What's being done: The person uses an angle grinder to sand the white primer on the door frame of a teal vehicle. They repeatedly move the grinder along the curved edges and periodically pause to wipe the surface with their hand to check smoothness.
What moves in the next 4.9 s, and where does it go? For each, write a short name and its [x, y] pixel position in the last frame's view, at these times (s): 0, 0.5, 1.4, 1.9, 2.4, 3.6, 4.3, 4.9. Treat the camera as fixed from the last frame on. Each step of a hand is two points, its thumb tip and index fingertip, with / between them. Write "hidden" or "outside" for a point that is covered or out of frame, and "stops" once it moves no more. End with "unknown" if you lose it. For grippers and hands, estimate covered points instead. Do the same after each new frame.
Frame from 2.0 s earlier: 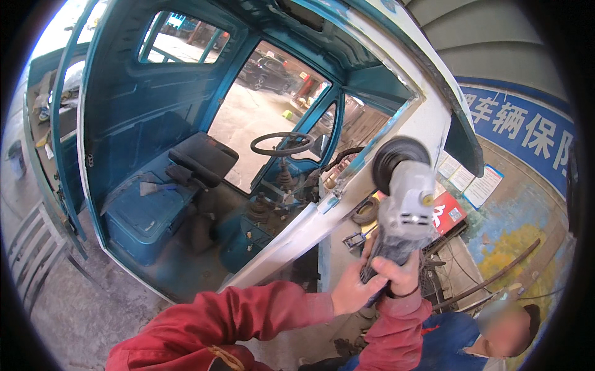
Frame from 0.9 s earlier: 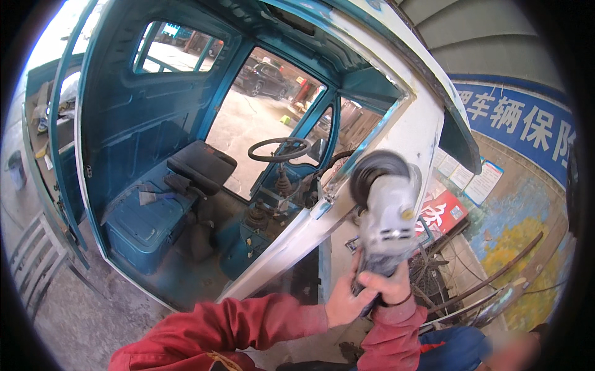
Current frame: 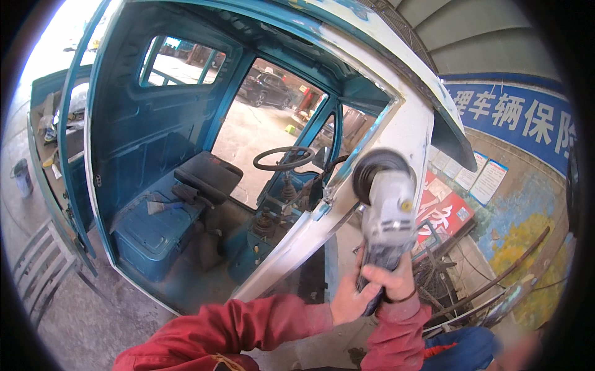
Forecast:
gray angle grinder: [389, 219] [387, 226] [366, 249] [361, 247] [360, 242] [355, 253] [354, 248] [349, 241]
left hand: [378, 283]/[365, 248] [378, 283]/[364, 250] [357, 300]/[350, 273] [358, 298]/[352, 271] [354, 295]/[347, 268] [343, 302]/[343, 284] [338, 300]/[340, 291] [337, 293]/[337, 277]
right hand: [364, 266]/[371, 234] [363, 271]/[369, 238] [344, 289]/[352, 258] [342, 286]/[348, 257] [340, 284]/[347, 256] [333, 294]/[338, 267] [331, 290]/[332, 270] [332, 283]/[333, 257]

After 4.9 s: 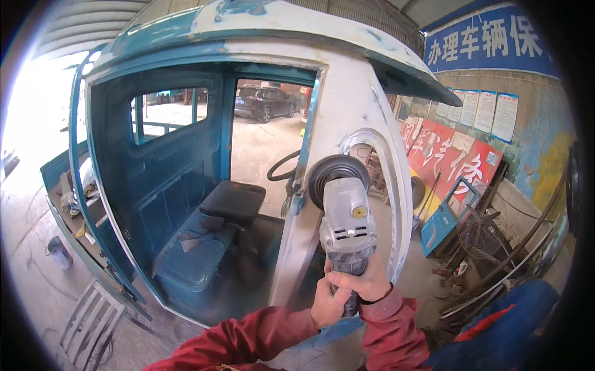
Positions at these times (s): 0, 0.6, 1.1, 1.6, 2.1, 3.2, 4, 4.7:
gray angle grinder: [348, 225] [336, 179] [332, 165] [335, 181] [336, 179] [333, 177] [340, 184] [334, 174]
left hand: [349, 282]/[353, 265] [315, 253]/[319, 252] [307, 243]/[307, 244] [309, 252]/[308, 246] [310, 252]/[310, 243] [303, 252]/[302, 251] [305, 260]/[300, 253] [296, 250]/[295, 250]
right hand: [332, 273]/[331, 246] [311, 238]/[308, 214] [304, 221]/[303, 197] [307, 234]/[306, 212] [308, 231]/[307, 207] [305, 230]/[303, 208] [307, 235]/[306, 210] [309, 221]/[306, 208]

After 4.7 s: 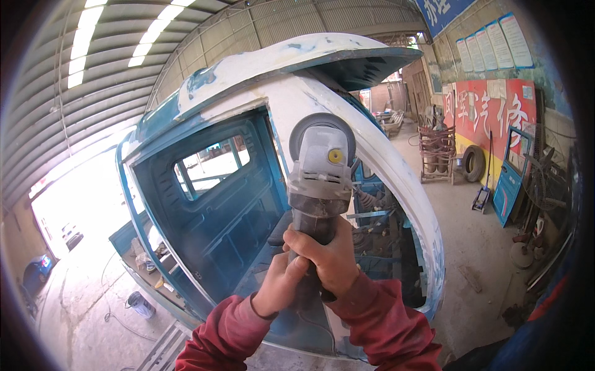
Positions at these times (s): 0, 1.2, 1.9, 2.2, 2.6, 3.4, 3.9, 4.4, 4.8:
gray angle grinder: [320, 184] [318, 191] [323, 195] [321, 193] [347, 215] [348, 219] [368, 243] [353, 227] [367, 245]
left hand: [302, 259]/[316, 259] [303, 263]/[315, 256] [306, 269]/[318, 261] [300, 265]/[314, 262] [320, 284]/[326, 266] [320, 286]/[322, 260] [333, 306]/[328, 271] [321, 294]/[322, 264] [332, 306]/[329, 273]
right hand: [290, 232]/[295, 222] [289, 240]/[293, 229] [294, 245]/[299, 235] [290, 240]/[295, 231] [311, 263]/[314, 240] [312, 263]/[318, 237] [329, 282]/[331, 260] [314, 272]/[320, 247] [329, 285]/[331, 263]

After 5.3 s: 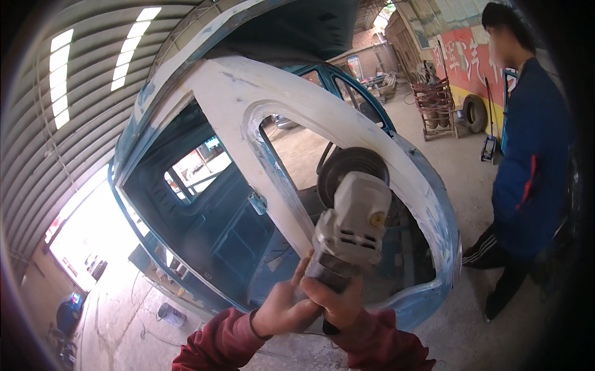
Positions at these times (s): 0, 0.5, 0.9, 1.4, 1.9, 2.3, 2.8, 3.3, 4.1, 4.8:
gray angle grinder: [350, 232] [361, 242] [374, 255] [386, 270] [390, 271] [376, 254] [346, 234] [365, 248] [393, 273] [366, 244]
left hand: [317, 302]/[311, 259] [327, 306]/[324, 269] [339, 315]/[336, 281] [351, 322]/[342, 293] [350, 321]/[341, 305] [336, 315]/[332, 279] [313, 301]/[316, 268] [328, 308]/[327, 271] [350, 325]/[341, 306] [323, 308]/[324, 283]
right hand: [304, 283]/[311, 255] [314, 288]/[319, 264] [329, 297]/[334, 271] [344, 308]/[350, 273] [347, 310]/[353, 274] [329, 298]/[335, 261] [300, 280]/[306, 255] [318, 290]/[322, 267] [349, 309]/[354, 276] [315, 289]/[323, 254]

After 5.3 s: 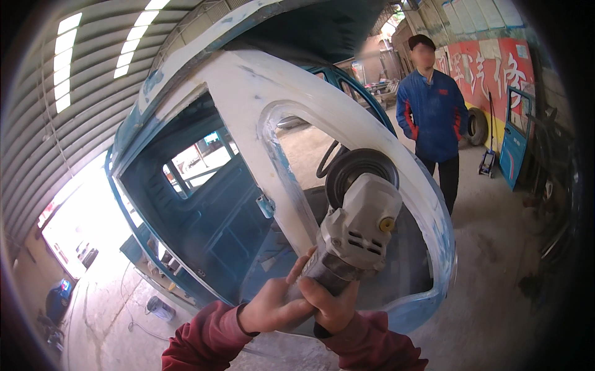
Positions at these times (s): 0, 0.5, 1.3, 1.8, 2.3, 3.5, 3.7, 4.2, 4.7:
gray angle grinder: [356, 234] [333, 218] [286, 182] [247, 161] [254, 229] [416, 346] [426, 353] [461, 347] [459, 359]
left hand: [309, 305]/[313, 291] [291, 291]/[299, 257] [255, 264]/[275, 244] [231, 245]/[256, 241] [291, 315]/[282, 269] [362, 246]/[358, 198] [392, 185]/[348, 118] [413, 208]/[393, 161] [430, 245]/[436, 208]
right hand: [302, 282]/[311, 253] [278, 267]/[284, 245] [238, 238]/[245, 220] [211, 220]/[220, 209] [233, 284]/[247, 248] [379, 369]/[399, 354] outside/[408, 362] outside/[442, 362] outside

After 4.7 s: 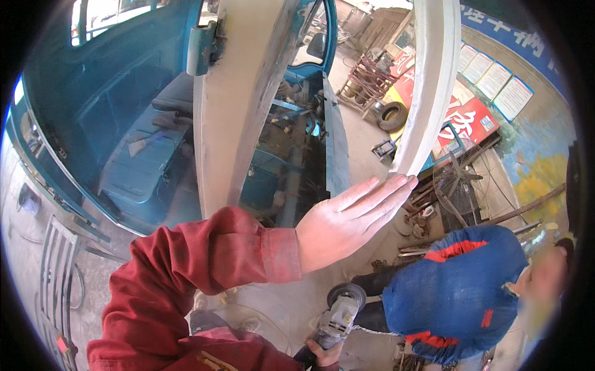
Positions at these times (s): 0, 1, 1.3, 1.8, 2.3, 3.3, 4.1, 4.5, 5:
gray angle grinder: [337, 322] [335, 331] [334, 331] [339, 323] [334, 289] [272, 258] [288, 238] [288, 236] [292, 242]
left hand: [372, 216]/[401, 185] [363, 236]/[390, 218] [361, 238]/[390, 221] [320, 273]/[343, 250] [267, 345]/[292, 340] [224, 326]/[234, 307] [265, 290]/[251, 246] [265, 290]/[255, 248] [261, 292]/[247, 245]
right hand: [308, 340]/[315, 334] [305, 348]/[314, 340] [306, 348]/[312, 343] [307, 340]/[317, 330] [301, 320]/[305, 294] [251, 303]/[259, 273] [266, 293]/[275, 235] [257, 289]/[265, 231] [267, 288]/[268, 249]

